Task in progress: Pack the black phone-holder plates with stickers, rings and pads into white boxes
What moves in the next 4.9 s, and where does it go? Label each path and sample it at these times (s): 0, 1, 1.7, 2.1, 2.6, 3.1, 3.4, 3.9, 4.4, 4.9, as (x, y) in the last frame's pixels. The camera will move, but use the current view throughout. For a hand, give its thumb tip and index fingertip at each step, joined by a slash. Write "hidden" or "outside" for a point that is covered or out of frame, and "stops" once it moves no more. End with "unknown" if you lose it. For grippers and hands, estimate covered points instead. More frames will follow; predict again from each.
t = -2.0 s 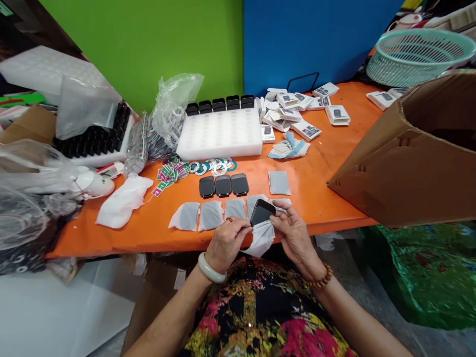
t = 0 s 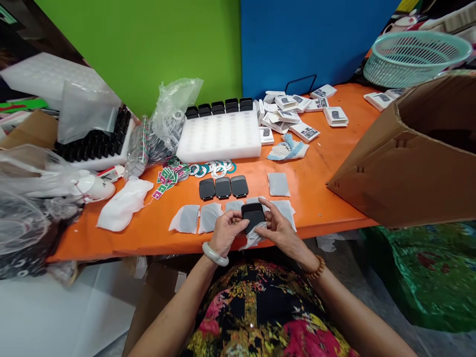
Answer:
black phone-holder plate: (254, 216) (259, 218) (259, 220) (264, 218) (264, 218) (265, 216) (268, 215) (267, 217) (264, 222) (259, 223)
white translucent sleeve: (254, 236) (253, 239) (249, 245) (253, 239) (252, 244) (260, 237) (262, 236) (259, 241) (258, 242) (257, 245)
left hand: (253, 220)/(246, 218) (254, 230)/(249, 221) (255, 231)/(249, 224) (254, 224)/(251, 222) (256, 231)/(252, 232) (255, 223)/(256, 215) (256, 229)/(258, 228) (254, 232)/(260, 235) (246, 226)/(249, 230) (253, 237)/(255, 236)
right hand: (256, 228)/(258, 199) (257, 232)/(258, 204) (254, 234)/(257, 204) (256, 223)/(262, 206) (258, 231)/(261, 203) (260, 225)/(264, 203) (265, 222)/(266, 201) (263, 224)/(265, 203) (261, 235)/(257, 211) (257, 227)/(252, 211)

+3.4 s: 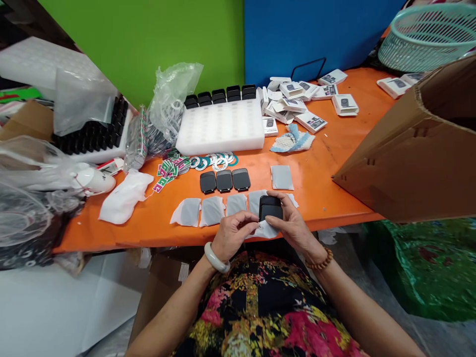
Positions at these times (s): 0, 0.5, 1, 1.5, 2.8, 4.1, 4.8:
black phone-holder plate: (271, 209) (270, 211) (266, 216) (261, 217) (263, 228) (270, 268) (263, 223)
white translucent sleeve: (264, 230) (261, 236) (260, 236) (259, 240) (257, 254) (270, 297) (257, 254)
left hand: (259, 223)/(260, 222) (256, 226)/(262, 229) (248, 220)/(251, 224) (255, 231)/(257, 230) (252, 238)/(248, 237) (253, 282)/(257, 291) (249, 235)/(253, 237)
right hand: (267, 216)/(269, 194) (266, 218)/(268, 196) (264, 229)/(260, 205) (259, 221)/(255, 205) (268, 248)/(263, 208) (280, 284)/(269, 243) (270, 233)/(264, 205)

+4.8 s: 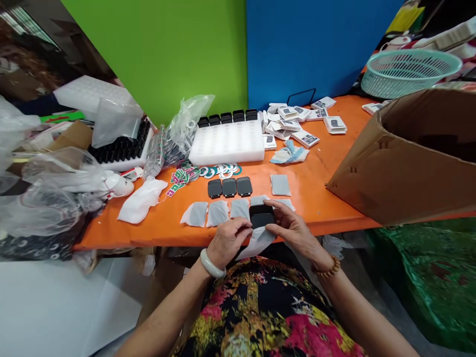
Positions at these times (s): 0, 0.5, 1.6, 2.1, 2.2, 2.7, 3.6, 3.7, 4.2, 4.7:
left hand: (250, 227)/(253, 230) (249, 224)/(248, 228) (249, 221)/(252, 224) (248, 226)/(253, 231) (248, 227)/(252, 232) (252, 217)/(252, 205) (253, 220)/(251, 209) (257, 226)/(253, 209) (258, 224)/(252, 207) (249, 216)/(247, 209)
right hand: (267, 223)/(263, 202) (262, 220)/(260, 199) (267, 211)/(263, 194) (266, 214)/(263, 197) (266, 214)/(262, 198) (263, 212)/(259, 197) (260, 221)/(258, 205) (260, 218)/(260, 206) (261, 218)/(261, 203) (263, 221)/(257, 204)

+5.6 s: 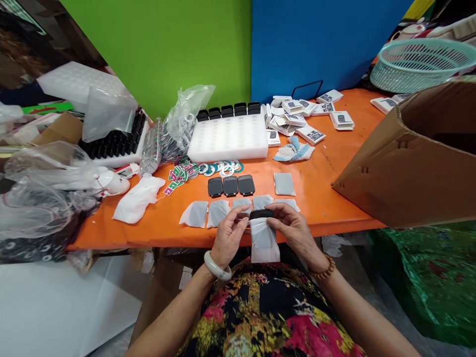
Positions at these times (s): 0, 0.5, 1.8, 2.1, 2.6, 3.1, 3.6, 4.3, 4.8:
black phone-holder plate: (261, 218) (261, 217) (257, 214) (259, 214) (255, 220) (254, 224) (251, 221) (252, 222) (251, 227)
white translucent sleeve: (264, 241) (266, 241) (251, 220) (251, 219) (251, 228) (252, 236) (247, 226) (248, 225) (254, 225)
left hand: (248, 217)/(252, 209) (255, 223)/(253, 219) (246, 222)/(249, 218) (246, 227)/(255, 219) (260, 236)/(255, 221) (258, 234)/(254, 223) (253, 229)/(248, 212) (252, 229)/(251, 211) (254, 232)/(256, 215)
right hand: (268, 219)/(266, 210) (266, 214)/(261, 208) (266, 219)/(265, 219) (263, 221)/(263, 218) (268, 220)/(270, 225) (269, 217)/(270, 221) (259, 223)/(261, 224) (258, 228)/(263, 231) (259, 229)/(269, 237)

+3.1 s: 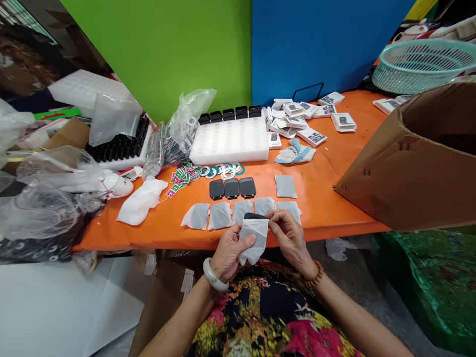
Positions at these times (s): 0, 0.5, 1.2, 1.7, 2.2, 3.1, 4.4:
black phone-holder plate: (254, 227) (252, 224) (253, 224) (252, 230) (256, 242) (268, 241) (263, 232)
white translucent sleeve: (253, 239) (248, 229) (249, 227) (255, 228) (264, 236) (269, 231) (263, 231)
left hand: (258, 236)/(255, 226) (254, 232)/(249, 215) (252, 232)/(252, 214) (255, 234)/(256, 218) (258, 243)/(259, 229) (267, 239)/(271, 234) (263, 219)/(262, 219)
right hand: (270, 220)/(271, 224) (260, 226)/(262, 227) (259, 230)/(264, 234) (260, 231)/(270, 239) (296, 201)/(303, 209) (261, 209)/(277, 216) (267, 220)/(263, 218)

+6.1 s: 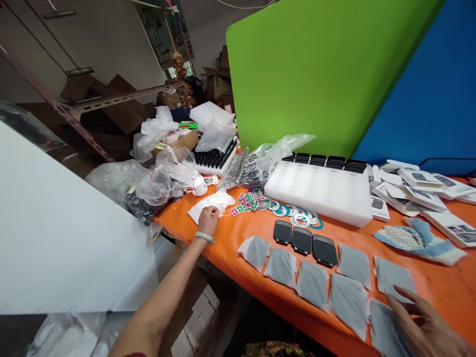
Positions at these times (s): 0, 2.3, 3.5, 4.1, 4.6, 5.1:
white translucent sleeve: (214, 203) (234, 198) (329, 294) outside outside (326, 323)
left hand: (218, 211)/(220, 211) (220, 173)/(219, 180) (323, 235)/(318, 241) (364, 298)/(356, 305) (358, 301)/(340, 300) (332, 288)/(325, 291)
right hand: (389, 293)/(387, 287) (389, 292)/(385, 284) (357, 339)/(338, 326) (370, 308)/(362, 301) (384, 313)/(383, 324) (349, 302)/(348, 296)

